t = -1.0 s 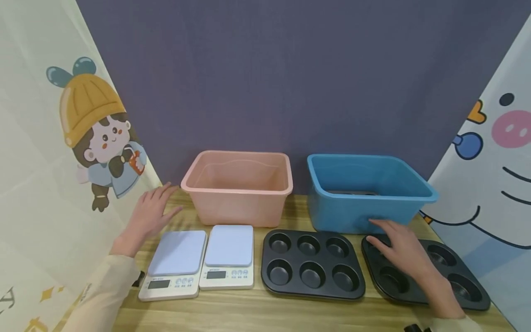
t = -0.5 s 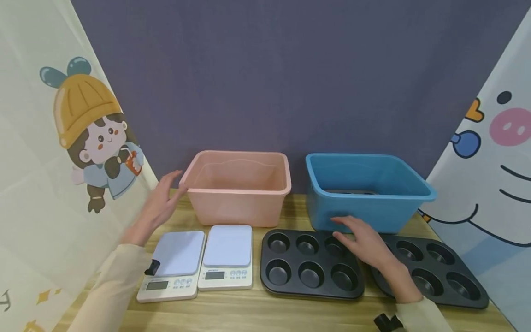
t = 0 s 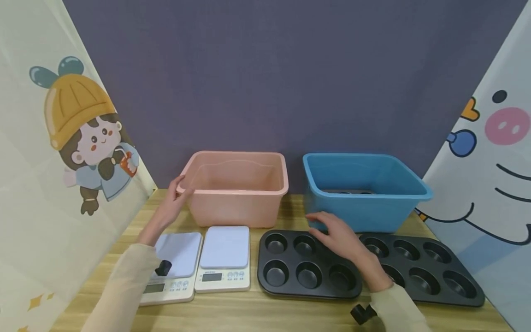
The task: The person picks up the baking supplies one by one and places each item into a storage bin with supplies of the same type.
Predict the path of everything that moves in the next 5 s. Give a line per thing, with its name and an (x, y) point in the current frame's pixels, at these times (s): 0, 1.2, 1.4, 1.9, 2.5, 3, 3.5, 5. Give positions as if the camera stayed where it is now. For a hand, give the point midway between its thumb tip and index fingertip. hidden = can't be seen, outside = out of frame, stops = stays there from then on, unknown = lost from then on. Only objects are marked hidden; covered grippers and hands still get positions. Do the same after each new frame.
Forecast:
white digital kitchen scale: (224, 258) (224, 258) (224, 258) (224, 258) (224, 258) (224, 260) (224, 264) (237, 228)
right hand: (310, 225) (264, 226) (260, 228) (250, 232) (244, 240) (244, 243) (248, 242) (257, 202)

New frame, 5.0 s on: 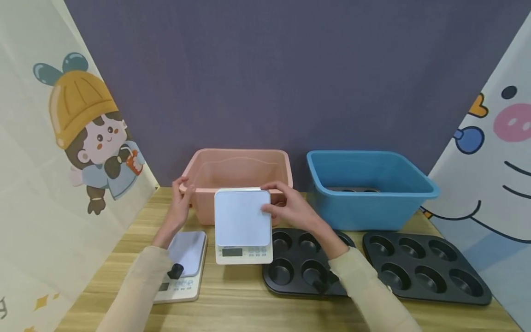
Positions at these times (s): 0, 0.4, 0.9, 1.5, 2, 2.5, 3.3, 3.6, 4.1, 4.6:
white digital kitchen scale: (243, 226) (249, 209) (251, 193) (255, 177) (258, 156) (264, 148) (266, 157) (258, 170) (250, 179) (248, 180)
right hand: (262, 201) (270, 183) (273, 168) (279, 151) (284, 135) (291, 127) (289, 139) (277, 152) (266, 165) (266, 173)

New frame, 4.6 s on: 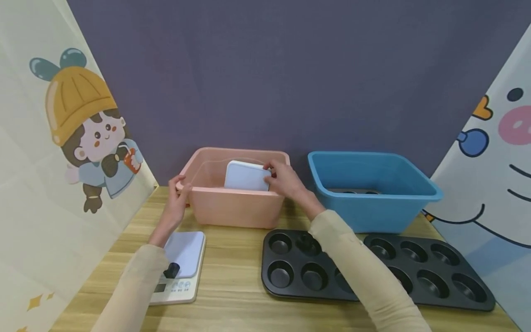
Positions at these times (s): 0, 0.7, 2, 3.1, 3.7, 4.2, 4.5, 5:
white digital kitchen scale: (247, 180) (250, 180) (257, 186) stops
right hand: (266, 173) (267, 173) (270, 177) (259, 187) (241, 203) (227, 216) (222, 221) (213, 228)

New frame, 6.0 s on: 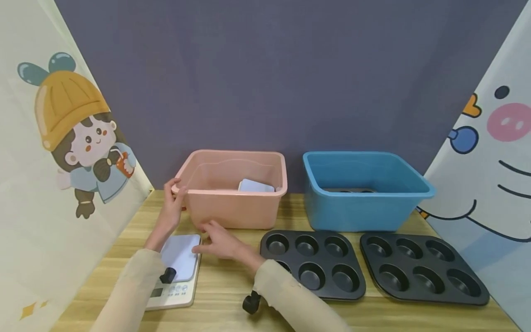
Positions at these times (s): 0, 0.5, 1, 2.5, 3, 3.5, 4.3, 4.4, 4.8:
white digital kitchen scale: (173, 270) (173, 271) (180, 271) (212, 252) (221, 241) (226, 227) (238, 193) (239, 189) (246, 171)
right hand: (195, 239) (194, 247) (202, 257) (234, 228) (242, 217) (249, 203) (265, 170) (268, 166) (275, 150)

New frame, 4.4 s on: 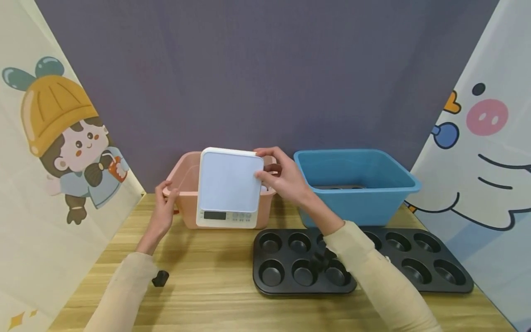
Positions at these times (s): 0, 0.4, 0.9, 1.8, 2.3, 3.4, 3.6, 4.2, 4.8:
white digital kitchen scale: (230, 188) (235, 171) (245, 153) (253, 157) (245, 177) (251, 184) stops
right hand: (257, 166) (264, 150) (273, 135) (276, 141) (264, 161) (276, 175) (286, 174) (321, 174) (358, 178)

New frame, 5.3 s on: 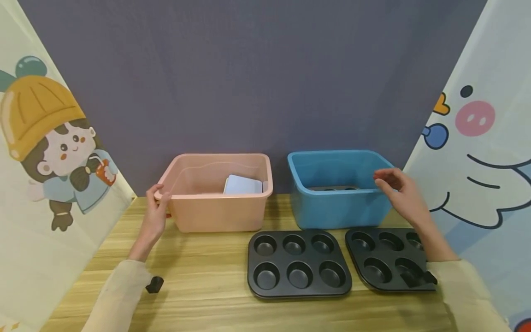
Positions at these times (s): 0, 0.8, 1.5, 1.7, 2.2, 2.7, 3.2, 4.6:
left hand: (163, 189) (163, 189) (161, 189) (157, 194) (188, 224) (226, 239) (253, 245) (264, 250)
right hand: (380, 178) (409, 181) stops

